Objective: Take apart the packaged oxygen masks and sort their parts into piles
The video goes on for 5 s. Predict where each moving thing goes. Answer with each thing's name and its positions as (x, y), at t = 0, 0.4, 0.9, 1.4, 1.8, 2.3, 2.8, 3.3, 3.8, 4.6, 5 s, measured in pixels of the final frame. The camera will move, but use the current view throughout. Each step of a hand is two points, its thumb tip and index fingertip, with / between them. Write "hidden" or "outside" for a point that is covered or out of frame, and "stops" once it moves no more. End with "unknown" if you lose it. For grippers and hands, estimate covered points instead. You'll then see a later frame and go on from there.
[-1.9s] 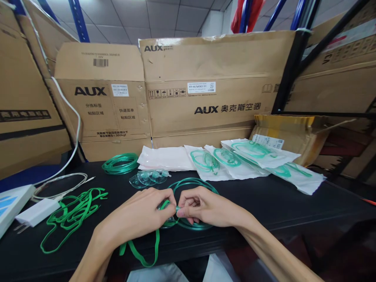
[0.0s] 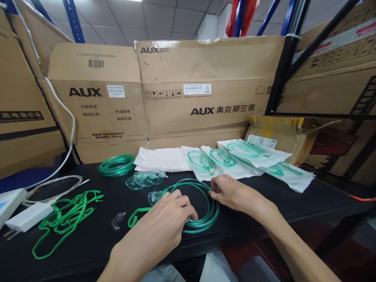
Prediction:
coiled green oxygen tubing: (193, 205) (189, 208) (194, 213) (167, 172) (170, 161) (108, 133) (120, 159) (120, 159) (122, 162) (118, 162) (118, 162)
clear green oxygen mask: (156, 198) (156, 198) (156, 198) (156, 198) (156, 198) (175, 201) (178, 201) (179, 200) (179, 201) (173, 198) (179, 189)
green elastic strap: (137, 215) (137, 215) (137, 215) (137, 215) (137, 215) (179, 221) (182, 220) (183, 220) (183, 220) (186, 209) (190, 209)
left hand: (182, 214)/(195, 224) (176, 224)/(201, 228) (211, 237)/(207, 239) (155, 158)/(154, 170) (151, 153)/(154, 160) (95, 131)/(99, 139) (124, 163)/(117, 165) (128, 167)/(124, 166) (129, 168)/(126, 161) (171, 204)/(170, 192) (172, 187)/(176, 181)
right hand: (212, 192)/(216, 194) (210, 199)/(212, 196) (203, 182)/(214, 190) (212, 154)/(217, 168) (188, 178)/(191, 184) (169, 214)/(163, 193) (172, 213)/(165, 194) (172, 213)/(166, 193) (173, 213)/(166, 194) (178, 198)/(168, 182) (175, 179)/(171, 187)

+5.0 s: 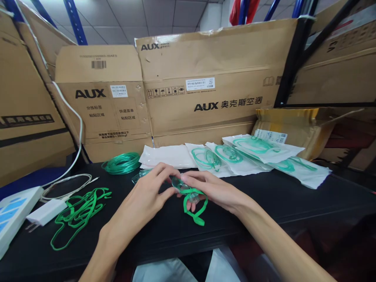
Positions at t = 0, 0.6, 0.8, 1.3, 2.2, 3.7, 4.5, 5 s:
clear green oxygen mask: (182, 186) (184, 173) (185, 173) (198, 166) (188, 172) (185, 173) (197, 174) (193, 181)
green elastic strap: (194, 207) (177, 190) (175, 197) (178, 190) (174, 177) (179, 187) (183, 194) (176, 208)
left hand: (176, 185)/(180, 179) (182, 183)/(178, 174) (185, 185)/(181, 189) (183, 187)/(181, 202) (176, 174)/(178, 181) (181, 178)/(176, 197) (186, 197)/(183, 196) (176, 201)/(174, 204)
right hand: (179, 176)/(175, 185) (185, 163)/(184, 154) (181, 169)/(184, 160) (192, 161)/(194, 152) (181, 172)/(182, 161) (183, 177)/(182, 165) (188, 167)/(193, 165) (185, 175)/(193, 175)

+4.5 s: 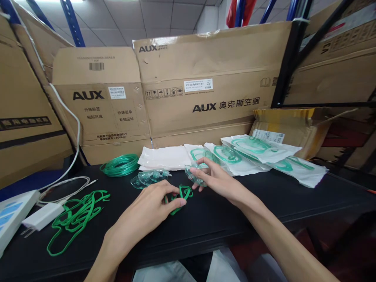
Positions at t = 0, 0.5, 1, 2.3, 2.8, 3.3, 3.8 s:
clear green oxygen mask: (196, 175) (194, 182) (198, 167) (174, 176) (176, 179) (179, 185) (181, 176)
green elastic strap: (183, 195) (176, 209) (135, 181) (79, 212) stops
metal nose clip: hidden hidden hidden (171, 178) (172, 177) (177, 183) (180, 173)
left hand: (185, 198)/(183, 197) (176, 202)/(174, 205) (145, 170)/(143, 172) (171, 173)/(168, 166) (170, 173)/(173, 163) (178, 179)/(177, 165) (176, 176)/(178, 176)
right hand: (188, 168)/(192, 166) (184, 176)/(192, 176) (190, 160)/(194, 159) (176, 169)/(181, 158) (177, 171)/(171, 174) (178, 183)/(173, 170) (181, 172)/(175, 168)

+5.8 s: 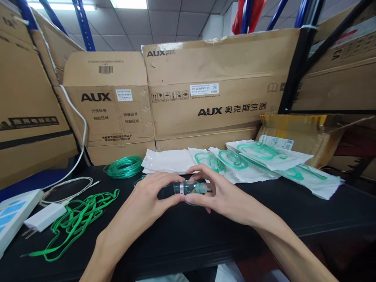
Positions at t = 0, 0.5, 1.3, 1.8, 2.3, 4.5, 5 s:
clear green oxygen mask: (191, 190) (191, 189) (185, 202) (184, 179) (165, 174) hidden hidden
metal nose clip: (182, 189) (181, 189) (131, 221) hidden hidden hidden hidden
white and clear mask pouch: (268, 155) (268, 155) (268, 155) (268, 155) (268, 155) (264, 153) (258, 143)
left hand: (184, 195)/(186, 182) (185, 196)/(186, 183) (139, 228)/(144, 213) (145, 207)/(151, 193) (159, 180)/(161, 171) unknown
right hand: (186, 196)/(186, 176) (189, 188)/(187, 182) (191, 209)/(183, 198) (185, 184)/(180, 174) (172, 175)/(168, 164) (269, 160)/(261, 159) (273, 140)/(270, 145)

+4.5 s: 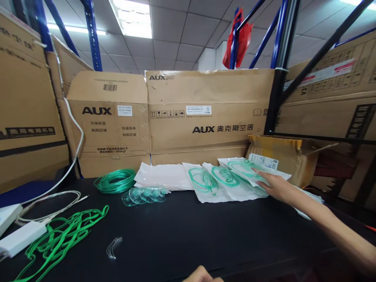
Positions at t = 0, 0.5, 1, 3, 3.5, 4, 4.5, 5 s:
white and clear mask pouch: (251, 172) (246, 162) (227, 164) (170, 175) (169, 174) (164, 176) stops
oxygen mask with green strap: hidden hidden (223, 156) (178, 217) (178, 217) (173, 208) (163, 209) (169, 203)
coiled green oxygen tubing: hidden hidden (211, 154) hidden (172, 217) (172, 217) (159, 238) (167, 233)
right hand: (257, 178)/(250, 177) (259, 160)/(257, 164) (234, 166)/(228, 168) unknown

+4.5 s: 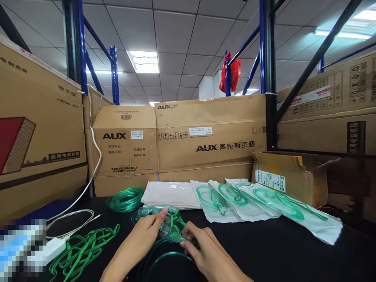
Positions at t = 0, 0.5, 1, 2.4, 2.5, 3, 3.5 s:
oxygen mask with green strap: (172, 225) (176, 220) (172, 229) (155, 230) (159, 232) (161, 230) (157, 234)
coiled green oxygen tubing: (167, 260) (175, 255) (183, 275) (184, 267) (184, 269) (185, 275) (230, 273)
left hand: (167, 207)/(169, 225) (161, 247)/(168, 211) (170, 209)/(177, 243) (163, 228)/(162, 229) (169, 226)/(168, 229) (173, 225)/(173, 224) (166, 225)/(165, 230)
right hand: (185, 241)/(183, 240) (187, 232)/(189, 234) (180, 245)/(187, 240) (182, 238)/(184, 247) (183, 233)/(181, 235) (204, 247)/(199, 232) (228, 226)/(216, 220)

